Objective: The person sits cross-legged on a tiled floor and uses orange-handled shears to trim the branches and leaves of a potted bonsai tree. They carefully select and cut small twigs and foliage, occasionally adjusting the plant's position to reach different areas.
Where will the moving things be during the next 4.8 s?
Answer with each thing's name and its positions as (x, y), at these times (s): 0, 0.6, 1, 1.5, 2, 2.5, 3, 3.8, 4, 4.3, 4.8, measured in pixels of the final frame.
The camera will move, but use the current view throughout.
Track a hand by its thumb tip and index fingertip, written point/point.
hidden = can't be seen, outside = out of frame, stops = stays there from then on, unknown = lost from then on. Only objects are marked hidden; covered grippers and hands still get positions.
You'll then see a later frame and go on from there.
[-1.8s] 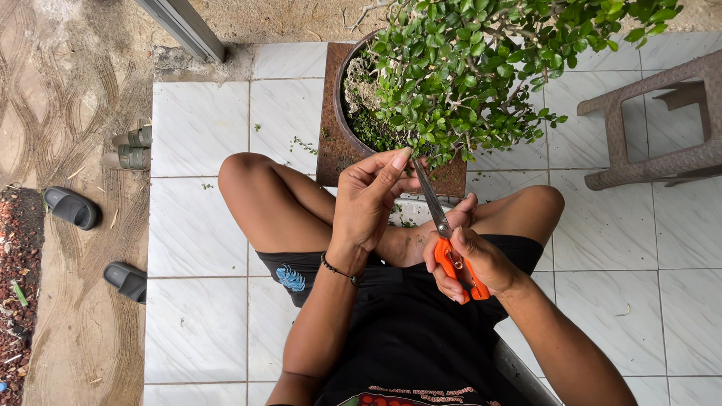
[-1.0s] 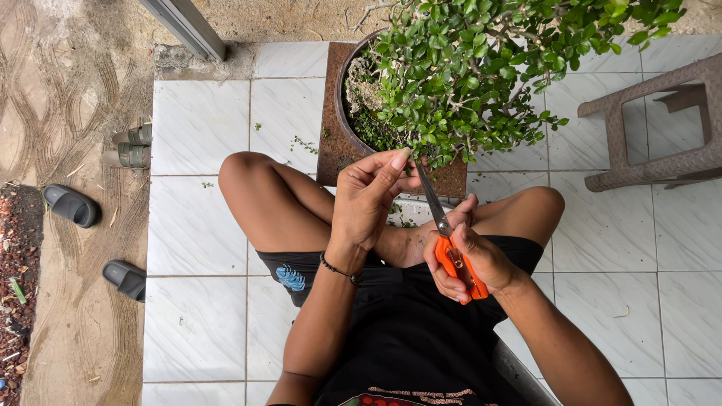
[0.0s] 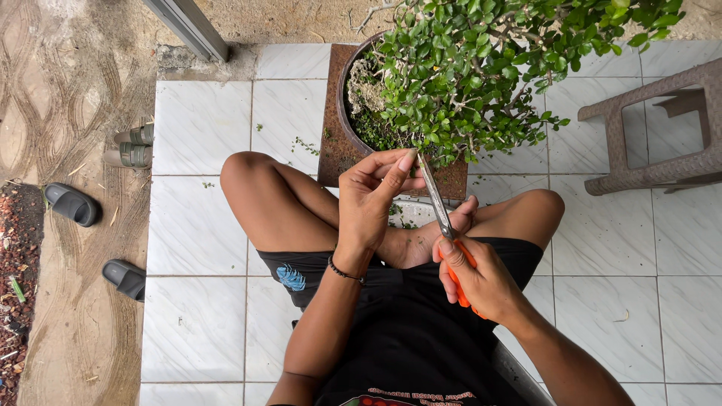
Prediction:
orange-handled shears: (448, 233) (447, 231) (446, 233) (448, 227) (445, 228) (440, 238) (469, 231) (458, 220) (457, 216) (462, 225) (464, 217)
left hand: (408, 160)/(411, 151) (411, 160)/(412, 151) (407, 159)/(412, 151) (407, 159)/(411, 151) (409, 161)/(412, 153) (413, 160)/(416, 150) (415, 153)/(407, 131) (421, 149)/(421, 141) (420, 150)/(420, 143) (405, 148)/(398, 139) (415, 148)/(407, 127)
right hand: (445, 235)/(437, 268) (443, 231)/(434, 268) (448, 235)/(428, 266) (454, 231)/(433, 266) (451, 227)/(428, 263) (443, 243)/(422, 270) (471, 237)/(444, 265) (462, 224)/(442, 256) (459, 223)/(443, 255) (467, 230)/(443, 263) (476, 219)/(446, 263)

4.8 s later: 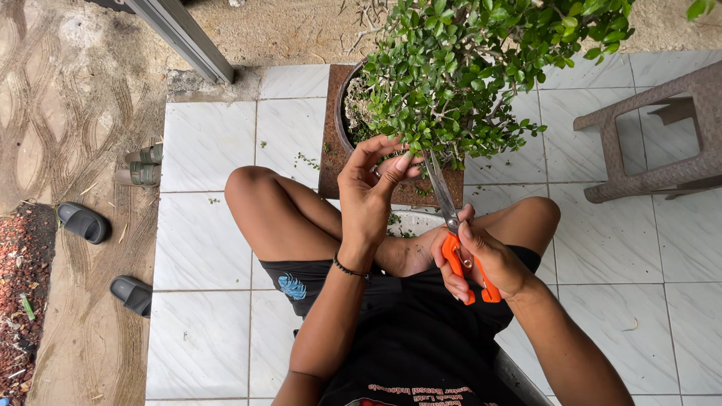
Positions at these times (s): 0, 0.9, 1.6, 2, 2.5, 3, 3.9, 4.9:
orange-handled shears: (452, 223) (454, 221) (450, 249) (453, 249) (471, 243) (485, 223) (489, 212) (455, 230)
left hand: (403, 159)/(395, 140) (403, 156)/(397, 145) (400, 158)/(393, 141) (402, 145)/(388, 143) (412, 161)/(393, 142) (427, 181)/(425, 171) (437, 193)/(443, 159) (422, 183)/(432, 162)
right hand: (463, 224)/(437, 268) (475, 214)/(440, 269) (460, 250)/(433, 283) (448, 255)/(436, 279) (467, 249)/(457, 281) (468, 231)/(483, 234) (473, 221)/(514, 238) (449, 233)/(440, 272)

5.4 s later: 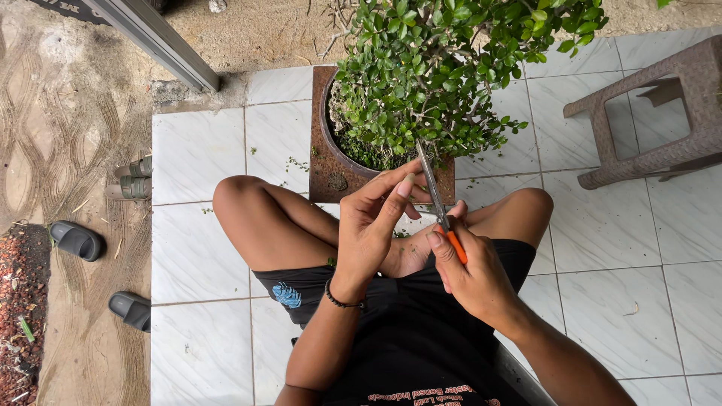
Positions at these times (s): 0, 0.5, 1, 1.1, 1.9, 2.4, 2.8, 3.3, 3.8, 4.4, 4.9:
orange-handled shears: (444, 223) (486, 201) (489, 190) (488, 190) (507, 183) (506, 189) (490, 189) (481, 188) (478, 188) (476, 193) (466, 195)
left hand: (411, 185)/(421, 160) (435, 195)/(439, 156) (430, 189)/(434, 148) (428, 189)/(434, 147) (429, 194)/(441, 154) (431, 194)/(444, 152) (431, 187)/(442, 144) (428, 185)/(440, 141) (428, 182)/(439, 140) (426, 183)/(438, 141) (404, 186)/(405, 154)
right hand: (434, 231)/(434, 252) (470, 210)/(498, 208) (474, 193)/(507, 197) (475, 193)/(506, 200) (532, 170)/(549, 192) (518, 182)/(539, 209) (479, 187)/(515, 209) (466, 190)/(498, 208) (460, 197)/(493, 209) (460, 201)/(473, 217) (454, 205)/(483, 214)

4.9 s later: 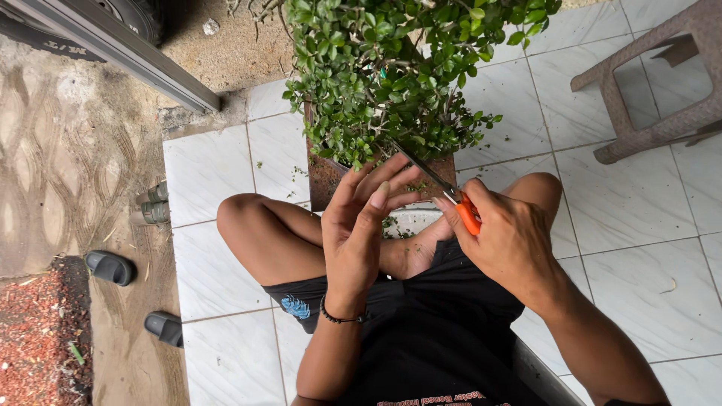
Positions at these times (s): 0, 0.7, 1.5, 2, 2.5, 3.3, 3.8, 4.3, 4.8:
orange-handled shears: (452, 194) (463, 192) (443, 212) (439, 200) (423, 201) (513, 145) (495, 135) (520, 128) (504, 131)
left hand: (377, 197)/(374, 165) (376, 193)/(373, 168) (369, 164)/(357, 145) (377, 175)/(375, 151) (378, 179)/(374, 151) (373, 183)/(372, 154) (367, 186)/(370, 158) (358, 185)/(366, 157) (354, 188)/(364, 159)
right hand: (442, 206)/(473, 212) (449, 206)/(472, 219) (438, 225)/(437, 259) (429, 212)/(432, 247) (411, 210)/(412, 248) (531, 155)/(550, 157) (522, 112)/(548, 151) (543, 116)/(562, 149) (528, 122)/(545, 150)

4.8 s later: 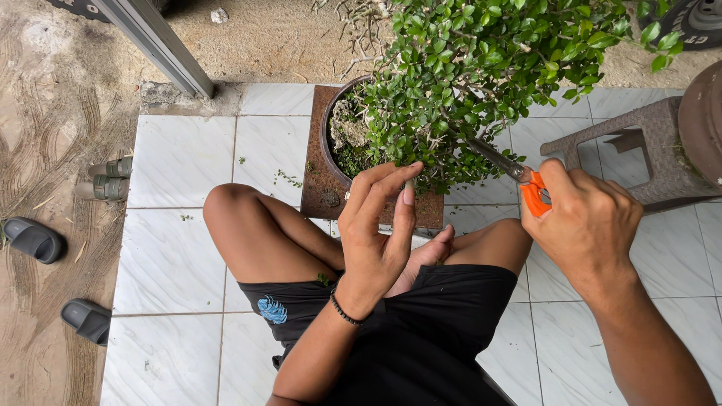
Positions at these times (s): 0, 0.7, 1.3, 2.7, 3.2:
orange-handled shears: (519, 173) (514, 174) (510, 160) (509, 153) (503, 150)
right hand: (541, 169)/(553, 195) (529, 165)/(543, 191) (533, 139)/(554, 170) (541, 135)/(551, 153) (528, 133)/(544, 159)

